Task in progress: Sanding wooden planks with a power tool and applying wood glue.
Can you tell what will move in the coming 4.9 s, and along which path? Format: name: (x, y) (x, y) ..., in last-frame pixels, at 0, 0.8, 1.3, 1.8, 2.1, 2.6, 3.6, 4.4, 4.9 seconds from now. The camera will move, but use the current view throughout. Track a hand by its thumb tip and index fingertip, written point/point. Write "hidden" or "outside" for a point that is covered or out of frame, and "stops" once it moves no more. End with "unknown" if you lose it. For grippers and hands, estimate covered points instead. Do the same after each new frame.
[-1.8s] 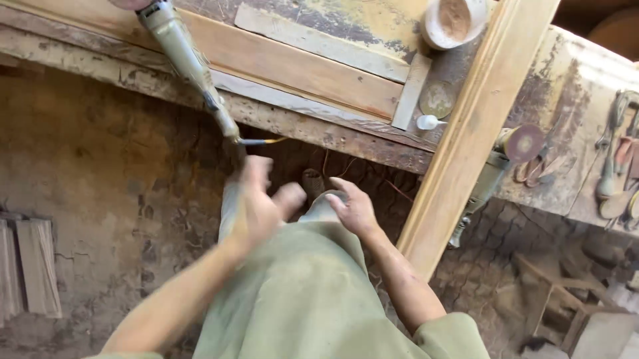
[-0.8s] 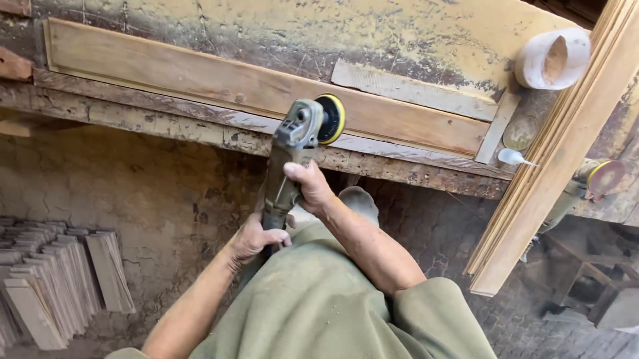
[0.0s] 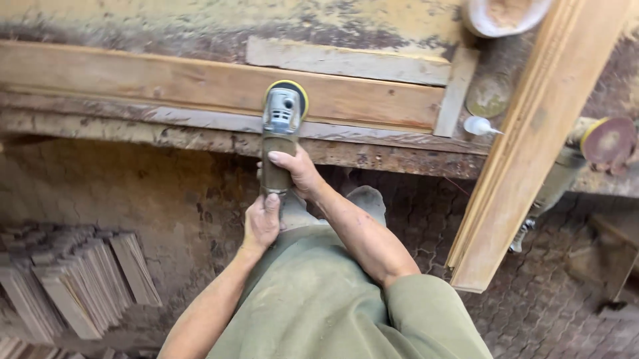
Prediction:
olive angle sander with black and yellow pad: (280, 150) (376, 159) (445, 146) (425, 133) (379, 149) (380, 160) (395, 165) (90, 149) (286, 167)
left hand: (278, 194)/(280, 210) (335, 202)/(331, 211) (388, 190)/(371, 196) (373, 182)/(356, 194) (344, 196)/(337, 209) (350, 203)/(334, 211) (368, 199)/(347, 203) (149, 189)/(163, 207) (292, 189)/(286, 192)
right hand: (270, 160)/(272, 149) (343, 178)/(355, 151) (403, 153)/(399, 145) (380, 143)/(387, 130) (342, 162)/(350, 145) (342, 171)/(352, 155) (376, 159)/(376, 149) (124, 163)/(138, 149) (319, 152)/(315, 150)

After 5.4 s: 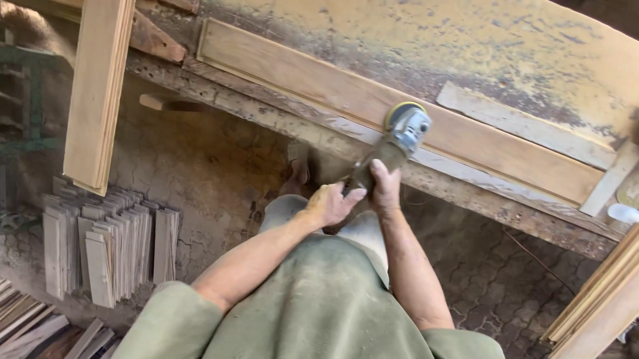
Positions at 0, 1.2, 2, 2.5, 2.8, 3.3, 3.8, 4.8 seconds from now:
olive angle sander with black and yellow pad: (387, 156) (222, 95) (196, 92) (313, 130) (235, 91) (302, 112) (532, 196) (180, 70)
left hand: (363, 191)/(344, 197) (220, 146)/(222, 169) (203, 142)/(211, 166) (285, 164)/(276, 179) (230, 137)/(233, 162) (287, 158)/(281, 183) (501, 227)/(466, 227) (195, 119)/(214, 147)
right hand: (373, 162)/(378, 156) (206, 113)/(222, 104) (183, 109)/(203, 100) (293, 140)/(303, 136) (218, 107)/(230, 94) (279, 125)/(294, 120) (504, 193)/(499, 183) (168, 90)/(181, 84)

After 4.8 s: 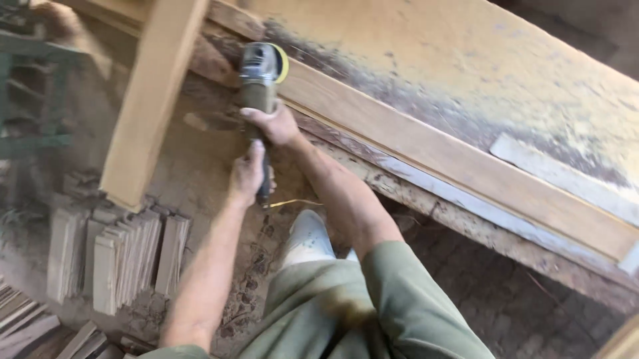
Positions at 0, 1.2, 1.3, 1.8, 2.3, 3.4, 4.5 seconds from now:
olive angle sander with black and yellow pad: (258, 98) (291, 138) (312, 153) (535, 298) outside outside outside
left hand: (258, 144)/(270, 172) (280, 180)/(289, 203) (304, 194)/(306, 218) (481, 347)/(475, 337) (435, 341)/(432, 316) (439, 349)/(423, 337) (414, 297)/(399, 281)
right hand: (240, 115)/(248, 108) (266, 149)/(279, 144) (297, 165)/(303, 158) (499, 318)/(500, 278) outside outside outside

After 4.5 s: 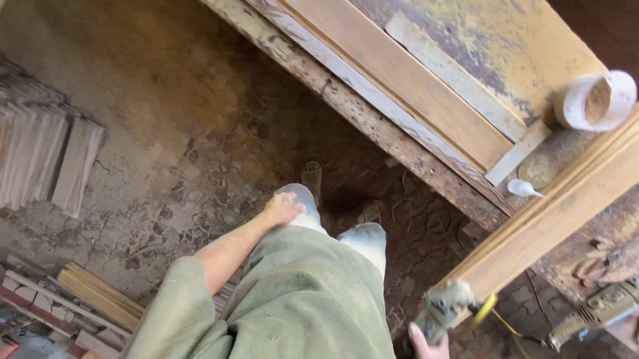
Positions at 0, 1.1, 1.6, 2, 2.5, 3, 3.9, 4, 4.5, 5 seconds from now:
olive angle sander with maroon disc and metal tail: (439, 319) (448, 137) (457, 114) stops
small white glue bottle: (520, 187) (505, 187) (421, 137) (320, 92) (238, 51) (246, 35) (269, 28) (269, 27) (267, 19) (307, 33)
left hand: (300, 206)/(293, 195) (470, 192)/(473, 176) (428, 150)/(429, 124) (335, 96)/(326, 93) (253, 53)/(245, 50) (254, 35)/(249, 37) (278, 25)/(268, 35) (278, 24)/(270, 35) (276, 14)/(264, 33) (318, 44)/(311, 41)
right hand: (408, 312)/(426, 305) (491, 179)/(507, 181) (575, 128)/(582, 123) unknown

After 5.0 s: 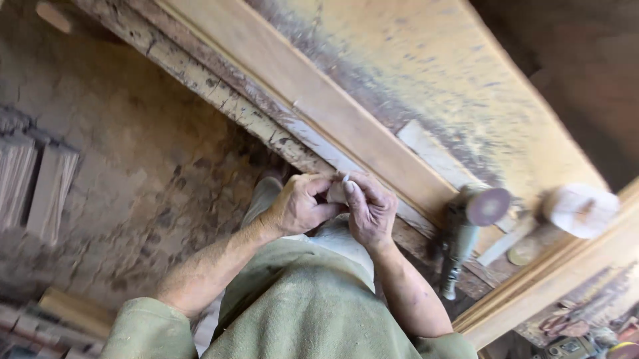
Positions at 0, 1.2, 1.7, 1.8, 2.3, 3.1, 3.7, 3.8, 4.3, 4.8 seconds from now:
small white glue bottle: (336, 190) outside outside outside (341, 218) (284, 144) (286, 145) (286, 145) (250, 147) (309, 171)
left hand: (349, 211)/(340, 199) outside outside outside (352, 230)/(345, 215) (295, 148)/(278, 162) (296, 149)/(280, 161) (296, 149)/(281, 161) (260, 154)/(255, 155) (313, 189)/(309, 168)
right hand: (347, 188)/(343, 177) outside outside outside/(488, 347) (363, 206)/(362, 200) (368, 175)/(387, 153) (368, 175)/(387, 152) (369, 175)/(388, 153) (262, 145)/(273, 101) (403, 271)/(416, 259)

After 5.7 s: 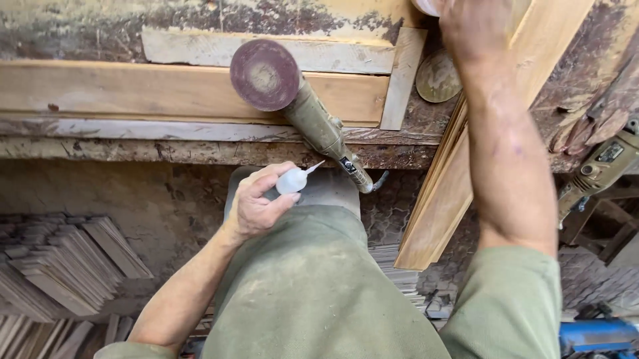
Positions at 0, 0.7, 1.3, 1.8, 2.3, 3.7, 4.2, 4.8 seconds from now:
small white glue bottle: (292, 181) (359, 65) (356, 77) (352, 17) outside (32, 150) (48, 148) (196, 182)
left hand: (294, 198)/(294, 177) (344, 74)/(350, 66) (349, 75)/(343, 75) (336, 42)/outside outside (37, 155)/(37, 164) (51, 154)/(59, 161) (167, 184)/(160, 173)
right hand: outside/(455, 2) (344, 137)/(359, 102) (370, 161)/(379, 148) (457, 44)/(451, 58) unknown

